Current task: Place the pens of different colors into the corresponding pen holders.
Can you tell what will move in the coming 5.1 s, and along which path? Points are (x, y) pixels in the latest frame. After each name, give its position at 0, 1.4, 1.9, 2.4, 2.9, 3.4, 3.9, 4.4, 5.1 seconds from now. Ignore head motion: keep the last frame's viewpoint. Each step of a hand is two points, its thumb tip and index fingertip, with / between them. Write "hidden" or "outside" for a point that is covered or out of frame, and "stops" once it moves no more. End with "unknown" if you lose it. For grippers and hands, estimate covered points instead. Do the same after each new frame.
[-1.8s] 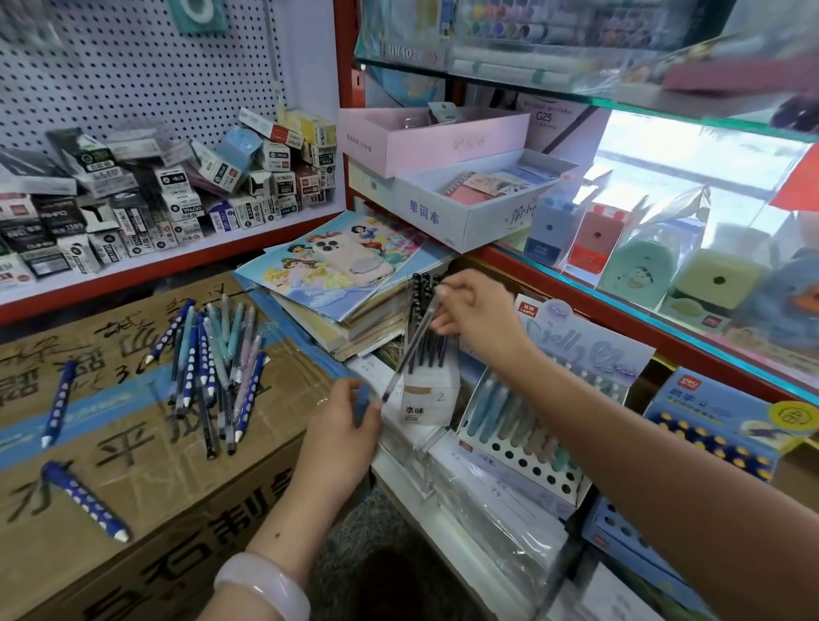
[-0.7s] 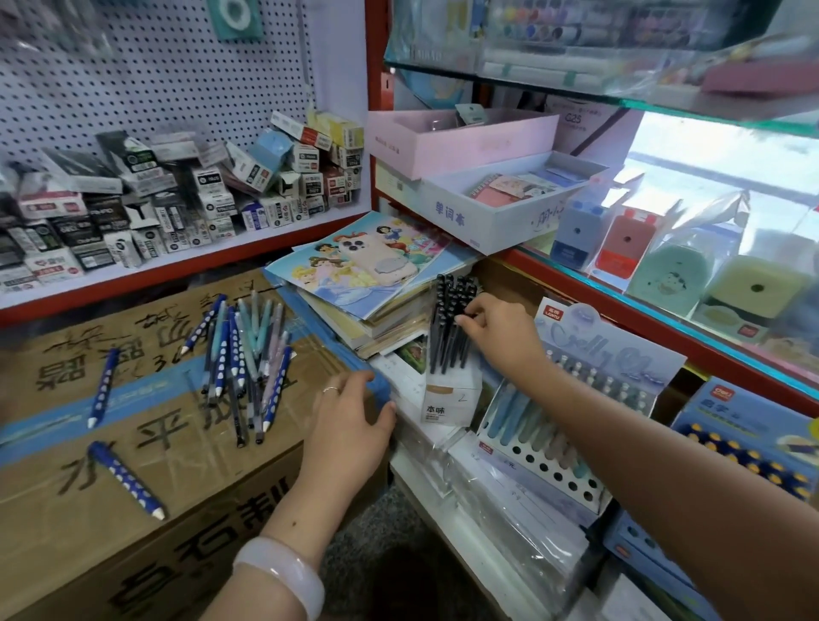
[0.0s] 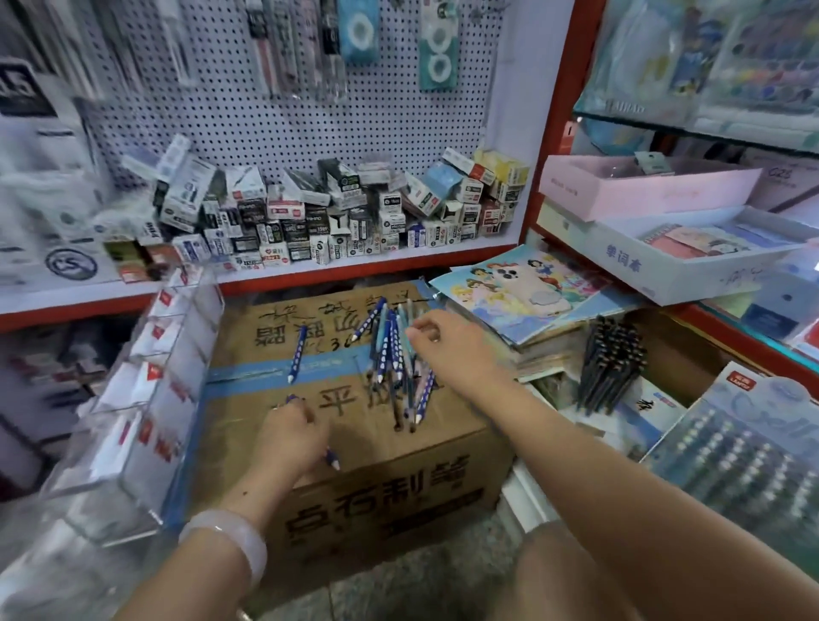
blue dotted pencil: (315, 438) (336, 306) (358, 326) (370, 329) (366, 333) (343, 348) (354, 355) (481, 345) (689, 478)
blue dotted pencil: (297, 355) (337, 309) (362, 331) hidden hidden hidden hidden hidden hidden
light blue gel pen: (380, 335) (380, 335) (380, 335) (382, 327) (375, 327) (369, 333) (394, 335) (651, 333) outside
left hand: (321, 416)/(321, 425) (327, 322)/(321, 325) (353, 347)/(341, 348) (384, 338)/(361, 352) (375, 343)/(363, 344) (353, 357)/(347, 360) (365, 377)/(359, 376) (486, 350)/(478, 364) (688, 487)/(696, 501)
right hand: (408, 322)/(408, 323) (438, 323)/(430, 323) (436, 319)/(428, 319) (439, 318)/(430, 317) (445, 316)/(436, 316) (420, 338)/(413, 341) (425, 311)/(414, 316) (716, 312)/(696, 315) outside

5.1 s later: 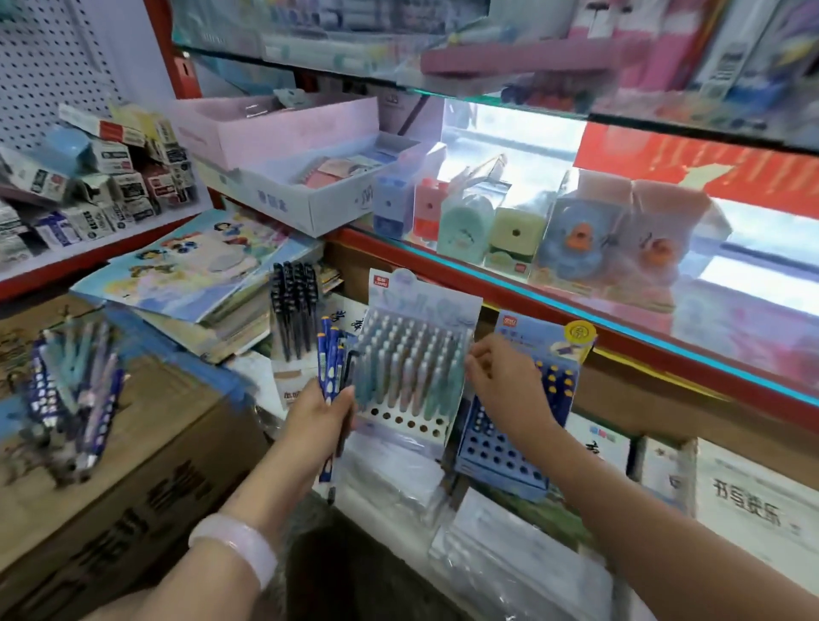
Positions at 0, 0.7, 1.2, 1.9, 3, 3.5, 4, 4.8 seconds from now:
blue dotted pencil: (324, 384) (307, 386) (310, 399) (220, 400) (177, 427) (183, 426) (190, 425) (213, 417)
light blue gel pen: (457, 378) (445, 395) hidden hidden hidden hidden hidden hidden
black gel pen: (346, 403) (332, 417) (335, 417) (341, 284) (303, 314) (304, 317) (306, 319) hidden
black gel pen: hidden hidden hidden (248, 397) (202, 422) (209, 421) (216, 421) (294, 304)
left hand: (348, 386)/(350, 395) (335, 374)/(340, 374) (344, 389)/(349, 397) (254, 388)/(261, 392) (202, 408)/(219, 400) (209, 408)/(226, 400) (213, 407)/(230, 401) (236, 389)/(253, 388)
right hand: (467, 352)/(470, 360) (452, 391)/(457, 399) (359, 354)/(351, 360) (357, 245)/(356, 239) (297, 282)/(300, 278) (298, 283)/(301, 277) (300, 305)/(311, 305) (319, 251)/(316, 259)

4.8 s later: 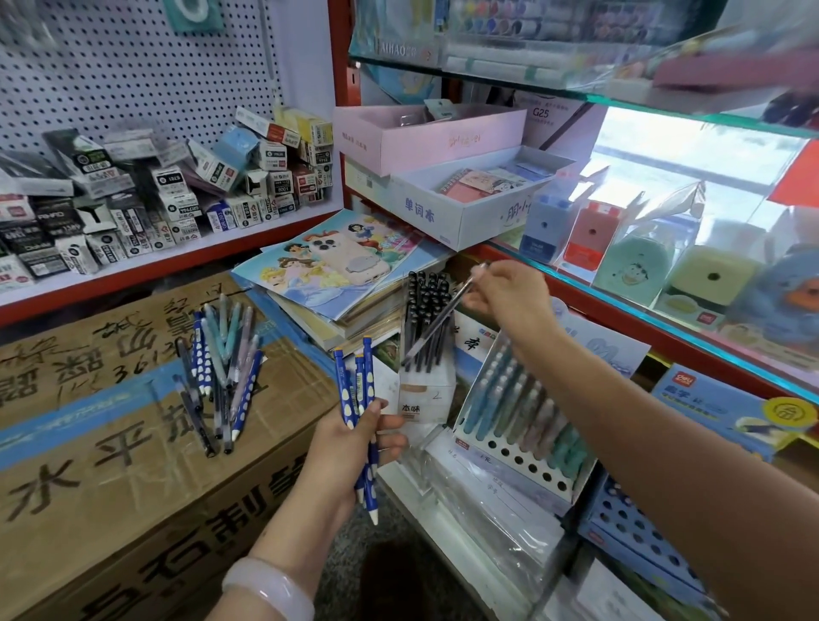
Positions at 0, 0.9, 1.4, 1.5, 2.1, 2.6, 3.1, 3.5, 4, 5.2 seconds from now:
blue dotted pencil: (352, 423) (356, 421) (387, 423) (394, 422) (522, 434) (532, 435) (535, 446) (552, 456) (513, 446) (542, 461)
blue dotted pencil: (370, 397) (377, 390) (414, 391) (434, 379) (707, 445) (700, 486) (670, 490) hidden hidden hidden
blue dotted pencil: hidden hidden hidden hidden hidden (553, 408) (561, 420) (593, 441) (730, 457) hidden
black gel pen: (439, 320) (443, 342) hidden hidden hidden hidden hidden hidden hidden hidden
left hand: (377, 399)/(390, 400) (377, 398)/(388, 398) (414, 399)/(429, 396) (420, 394)/(435, 391) (542, 422)/(549, 429) (556, 424)/(559, 437) (558, 430)/(569, 443) (585, 453)/(594, 471) (532, 436)/(541, 451) (562, 456)/(567, 460)
right hand: (475, 269)/(469, 277) (448, 325)/(458, 335) (415, 351)/(413, 369) (440, 339)/(439, 360) (726, 408)/(734, 418) (705, 469)/(720, 480) (674, 480)/(684, 490) (620, 432)/(619, 442) (766, 431)/(753, 435) (620, 451)/(612, 460)

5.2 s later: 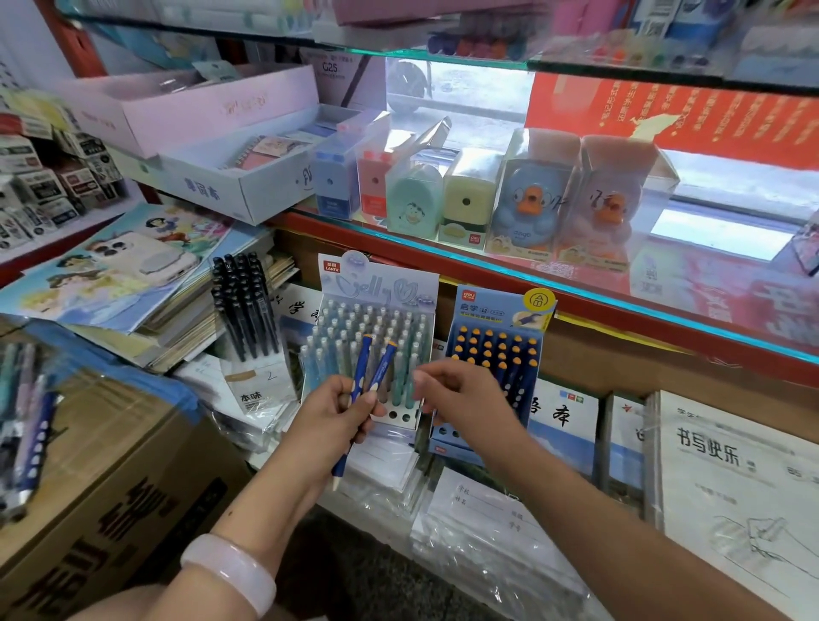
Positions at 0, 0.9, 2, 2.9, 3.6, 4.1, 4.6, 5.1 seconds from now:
blue dotted pencil: (352, 403) (360, 392) (391, 402) (536, 387) (523, 398) hidden hidden hidden
blue dotted pencil: (376, 382) (524, 383) hidden hidden hidden hidden hidden hidden
left hand: (372, 392)/(373, 395) (367, 380)/(389, 390) (387, 409)/(398, 412) (374, 397)/(361, 351) (364, 409)/(356, 364) (155, 338)/(135, 284) outside outside
right hand: (414, 372)/(406, 382) (529, 368)/(537, 378) (422, 376)/(421, 385) (539, 370)/(552, 384) (523, 381)/(535, 379) (281, 335)/(277, 295) outside outside

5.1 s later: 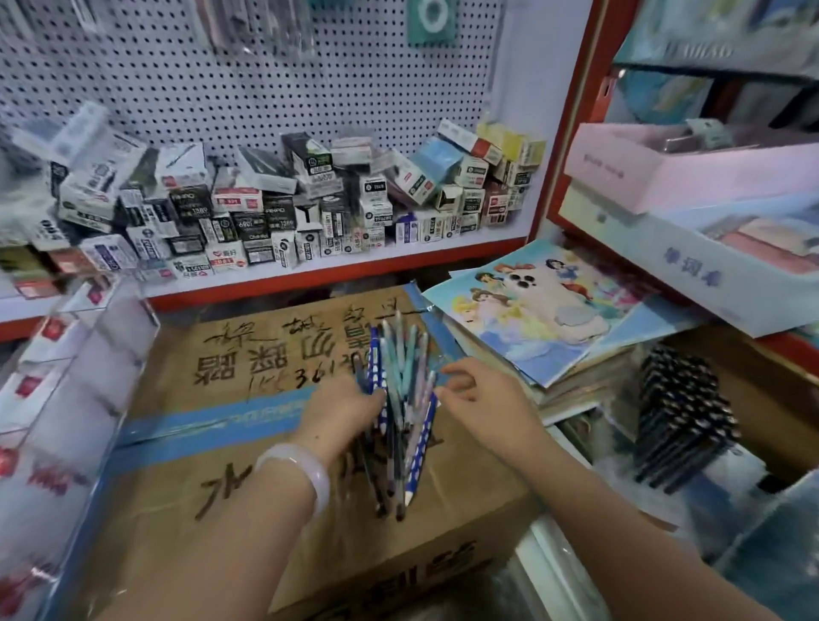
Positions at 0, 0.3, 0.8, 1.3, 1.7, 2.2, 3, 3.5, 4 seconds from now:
bunch of blue and black pens: (370, 403) (361, 396) (345, 373) (307, 418) (397, 499) (765, 550) outside outside outside
blue dotted pencil: (377, 371) (375, 375) (352, 352) (367, 341) (504, 406) outside outside outside outside
left hand: (380, 385)/(360, 391) (396, 382)/(361, 384) (338, 386)/(327, 369) (345, 382)/(345, 379) (454, 467)/(457, 462) (802, 455)/outside outside outside outside
right hand: (439, 382)/(438, 363) (438, 375)/(435, 359) (449, 378)/(443, 363) (447, 372)/(434, 366) (544, 361)/(542, 396) outside outside outside outside

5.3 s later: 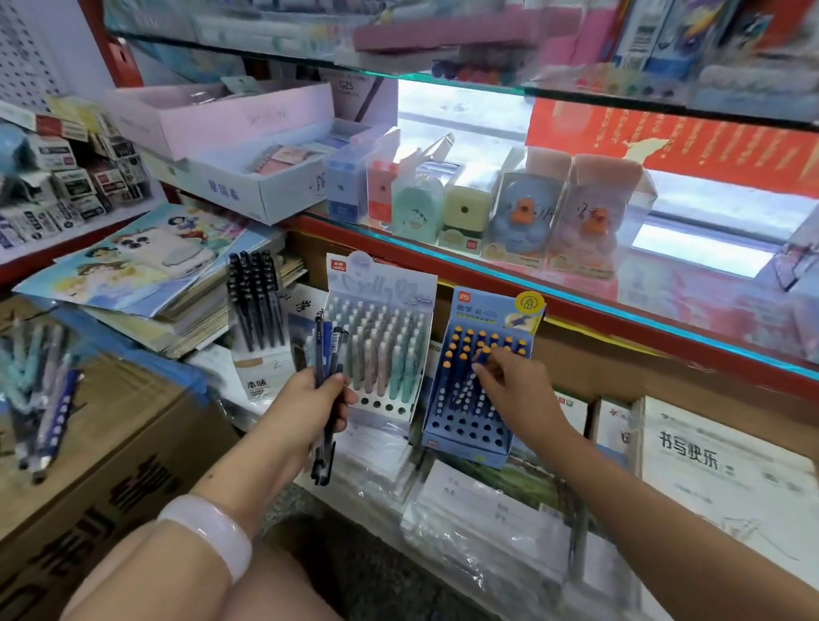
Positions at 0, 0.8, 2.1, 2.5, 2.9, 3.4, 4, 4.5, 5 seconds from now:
bunch of blue and black pens: (326, 397) (324, 389) (313, 392) (314, 395) (305, 398) (244, 404) (145, 376) (183, 342) (138, 352)
blue dotted pencil: (471, 383) (455, 395) hidden hidden hidden hidden hidden hidden hidden
blue dotted pencil: (326, 359) (323, 353) (482, 379) (469, 398) hidden hidden hidden hidden hidden
black gel pen: hidden hidden hidden hidden (322, 377) (260, 376) (225, 319) (214, 355) (273, 292)
left hand: (338, 372)/(351, 381) (332, 368)/(351, 368) (329, 375)/(344, 374) (332, 379)/(346, 379) (322, 376)/(338, 373) (262, 382)/(280, 378) (159, 358)/(174, 348) (198, 341)/(213, 329) (148, 348)/(170, 332)
right hand: (476, 363)/(493, 382) (454, 379)/(466, 388) (484, 364)/(494, 368) (470, 385)/(477, 386) (390, 333)/(385, 330) (268, 338)/(268, 347) (259, 285)/(268, 273) (207, 358)/(200, 353) (263, 264)/(272, 261)

